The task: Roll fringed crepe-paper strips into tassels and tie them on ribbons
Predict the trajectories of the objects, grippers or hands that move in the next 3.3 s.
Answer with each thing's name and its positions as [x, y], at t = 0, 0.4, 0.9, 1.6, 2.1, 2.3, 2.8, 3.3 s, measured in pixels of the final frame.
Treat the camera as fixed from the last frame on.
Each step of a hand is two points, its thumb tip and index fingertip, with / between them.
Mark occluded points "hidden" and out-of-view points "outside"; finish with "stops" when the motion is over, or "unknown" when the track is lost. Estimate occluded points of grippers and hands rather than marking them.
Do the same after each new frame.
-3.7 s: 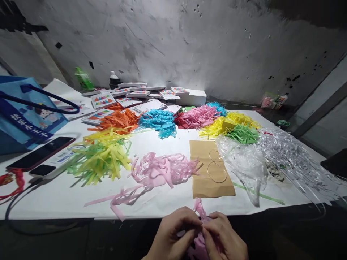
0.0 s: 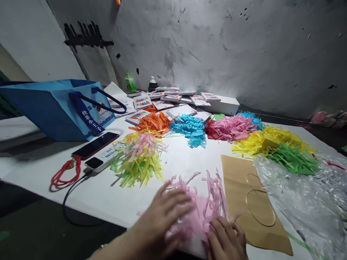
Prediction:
pink fringed crepe-paper sheet: [196, 209] [205, 221] [203, 217] [209, 224] [208, 228] [207, 227] [210, 226] [209, 231]
left hand: [178, 213]/[188, 201] [188, 227]/[196, 237] [188, 200]/[188, 188] [197, 240]/[204, 243] [191, 240]/[200, 246] [194, 219]/[194, 233] [196, 211]/[195, 222] [203, 246]/[208, 246]
right hand: [209, 236]/[206, 233] [251, 229]/[258, 215] [204, 248]/[206, 225] [248, 248]/[258, 232] [226, 247]/[219, 248] [222, 229]/[220, 236] [223, 228]/[220, 217] [215, 259]/[207, 251]

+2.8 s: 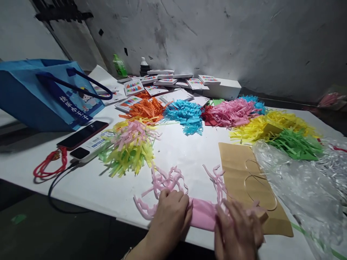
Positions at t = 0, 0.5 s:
left hand: [188, 200]/[188, 210] [194, 235]/[199, 234]
right hand: [215, 216]/[213, 206] [207, 246]/[199, 238]

